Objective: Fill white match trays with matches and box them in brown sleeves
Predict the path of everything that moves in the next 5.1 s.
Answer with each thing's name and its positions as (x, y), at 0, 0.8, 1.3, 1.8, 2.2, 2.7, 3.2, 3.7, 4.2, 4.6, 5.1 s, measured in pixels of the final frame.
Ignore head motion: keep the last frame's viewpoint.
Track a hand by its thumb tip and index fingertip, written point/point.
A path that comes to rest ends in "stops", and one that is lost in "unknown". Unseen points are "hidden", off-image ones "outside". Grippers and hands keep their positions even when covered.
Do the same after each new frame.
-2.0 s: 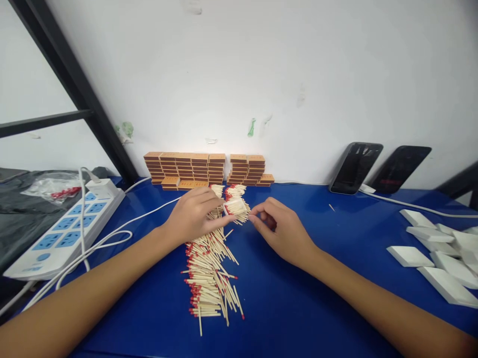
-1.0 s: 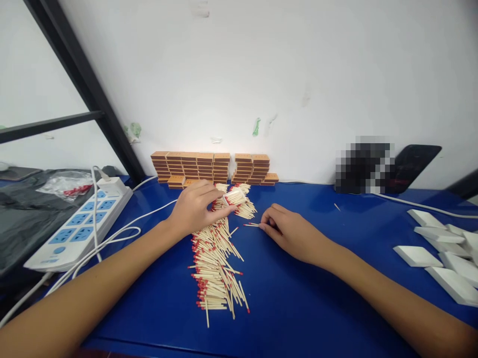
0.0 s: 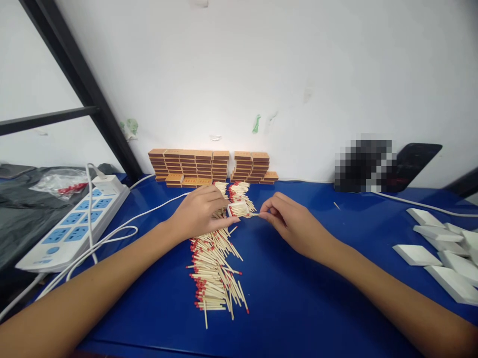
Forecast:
white match tray: (238, 209) (235, 199) (234, 197) (233, 194) (234, 194) (233, 194) (233, 195) (234, 196) (235, 200) stops
left hand: (238, 222)/(231, 208) (236, 209)/(228, 199) (235, 205)/(227, 198) (233, 203)/(226, 197) (234, 204)/(226, 196) (233, 204)/(225, 197) (234, 205)/(226, 197) (233, 205)/(226, 197) (235, 211)/(227, 200) stops
right hand: (265, 213)/(263, 217) (243, 234)/(234, 233) (232, 236)/(235, 231) (240, 229)/(240, 234) (237, 231)/(237, 234) (236, 234)/(233, 236) (241, 230)/(241, 232) (241, 227)/(241, 227) (252, 220)/(251, 224) (241, 231)/(243, 234) (242, 230)/(244, 233)

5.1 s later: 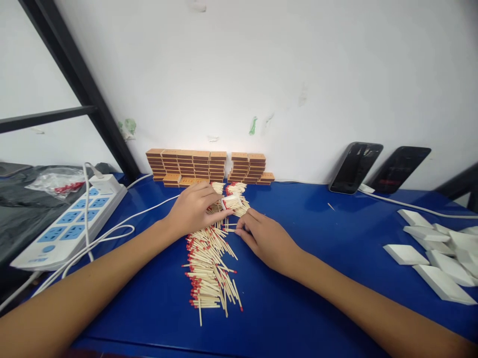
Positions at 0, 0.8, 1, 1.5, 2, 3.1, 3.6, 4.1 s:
white match tray: (232, 203) (240, 218) (240, 219) (232, 201) (231, 202) (243, 223) (234, 206) (235, 205)
red-tipped match: (232, 230) (243, 216) (241, 215) hidden hidden hidden hidden hidden
red-tipped match: (245, 232) (245, 232) (245, 232) (245, 231) (245, 229) (243, 219) hidden hidden
left hand: (231, 213)/(225, 201) (240, 231)/(234, 214) (239, 230)/(233, 215) (232, 211)/(225, 202) (230, 211)/(223, 202) (241, 235)/(236, 220) (233, 215)/(228, 204) (235, 216)/(229, 204)
right hand: (238, 230)/(240, 233) (249, 214)/(249, 217) (248, 215)/(249, 216) (238, 226)/(235, 227) (253, 227)/(253, 231) (251, 219)/(250, 219) (242, 238)/(244, 236) (243, 245)/(241, 246)

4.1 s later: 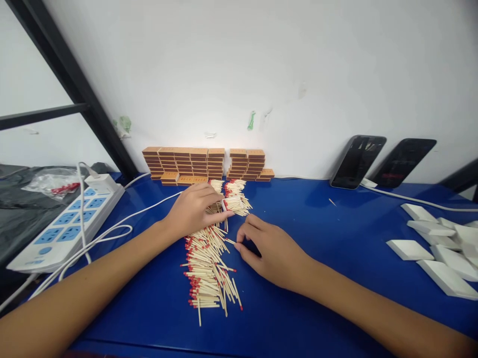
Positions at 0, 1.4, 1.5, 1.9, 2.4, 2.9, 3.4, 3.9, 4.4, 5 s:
white match tray: (234, 203) (234, 204) (234, 204) (234, 205) (239, 215) (238, 214) (242, 220) (246, 221) (233, 198) (231, 198)
red-tipped match: (230, 242) (243, 234) (243, 233) (242, 229) (246, 215) (250, 210) (246, 215) hidden hidden hidden
left hand: (233, 215)/(228, 202) (231, 215)/(227, 202) (231, 215)/(227, 202) (231, 216)/(228, 202) (237, 229)/(233, 212) (236, 228)/(231, 211) (240, 232)/(237, 215) (243, 233)/(240, 215) (233, 210)/(225, 198) (232, 209)/(225, 198)
right hand: (242, 243)/(241, 244) (251, 233)/(253, 236) (252, 233)/(251, 232) (251, 227)/(253, 231) (255, 213)/(256, 216) (258, 210)/(260, 213) (255, 216)/(257, 219) (255, 214)/(254, 215) (244, 215)/(244, 217) (246, 220)/(247, 223)

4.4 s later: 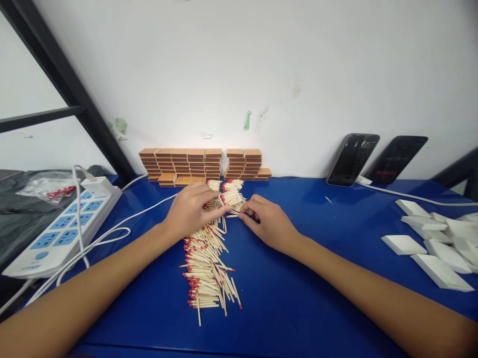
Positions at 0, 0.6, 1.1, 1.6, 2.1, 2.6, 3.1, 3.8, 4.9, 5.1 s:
white match tray: (230, 198) (228, 198) (230, 199) (230, 200) (233, 207) (233, 207) (228, 198) (226, 198) (235, 212) (240, 220)
red-tipped match: (233, 216) (234, 220) (234, 220) (235, 221) (243, 207) (239, 209) hidden hidden hidden hidden
left hand: (230, 209)/(222, 198) (229, 209)/(222, 197) (229, 210)/(224, 198) (229, 211)/(224, 199) (232, 219)/(228, 206) (233, 218)/(228, 205) (228, 208)/(221, 198) (227, 208)/(219, 199) (235, 223)/(229, 210) (239, 233)/(234, 218)
right hand: (242, 214)/(241, 216) (244, 219)/(245, 222) (242, 220)/(242, 220) (243, 220)/(244, 221) (253, 207)/(252, 209) (249, 210)/(247, 211) (240, 218)/(242, 219) (244, 218)/(246, 220) (249, 210)/(249, 212) (246, 213)/(247, 215)

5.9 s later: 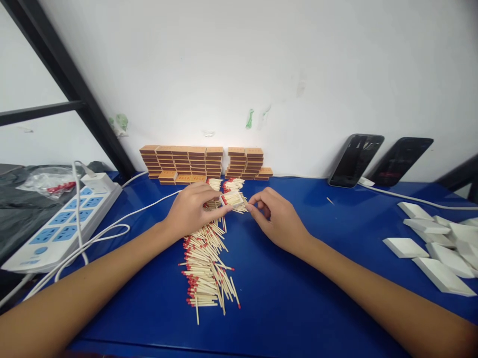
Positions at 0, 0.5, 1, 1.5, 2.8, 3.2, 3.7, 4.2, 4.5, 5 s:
white match tray: (232, 199) (229, 197) (229, 197) (228, 196) (239, 216) (238, 223) stops
left hand: (231, 210)/(224, 199) (230, 206)/(223, 197) (230, 207)/(222, 197) (229, 206)/(220, 196) (237, 229)/(234, 212) (236, 237)/(233, 219) (235, 231)/(234, 220) stops
right hand: (251, 207)/(250, 208) (243, 213)/(243, 215) (243, 214)/(237, 212) (247, 212)/(247, 214) (248, 216)/(245, 216) (245, 225)/(244, 225) (247, 223)/(240, 224) (246, 226)/(240, 229) (245, 227)/(240, 229) (246, 225)/(244, 232)

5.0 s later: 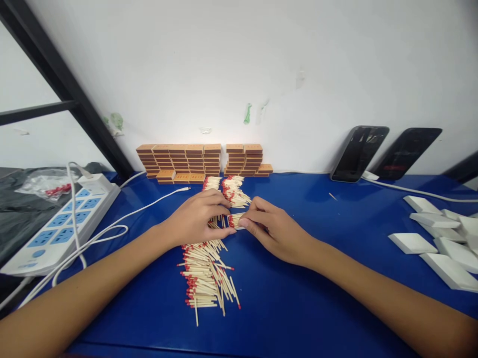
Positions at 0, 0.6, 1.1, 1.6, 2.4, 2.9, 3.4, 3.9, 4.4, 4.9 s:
white match tray: (238, 221) (238, 220) (238, 220) (238, 220) (240, 223) (239, 223) (240, 223) (236, 216) (228, 194) (230, 192)
brown matchbox sleeve: (265, 167) (265, 167) (265, 167) (265, 167) (265, 167) (265, 167) (265, 167) (263, 167) (257, 183) (251, 186)
left hand: (235, 231)/(232, 219) (235, 230)/(235, 217) (235, 229)/(235, 217) (234, 229)/(234, 216) (237, 232)/(239, 220) (237, 233)/(236, 220) (236, 234)/(234, 218) (234, 229)/(231, 214) (226, 205)/(221, 193) (227, 203)/(223, 190)
right hand: (245, 223)/(243, 231) (245, 218)/(245, 228) (248, 214)/(247, 222) (247, 217)/(246, 223) (249, 220)/(247, 221) (248, 223)/(245, 223) (260, 189)/(265, 197) (263, 167)/(273, 171) (267, 179)/(270, 186) (256, 181)/(259, 191)

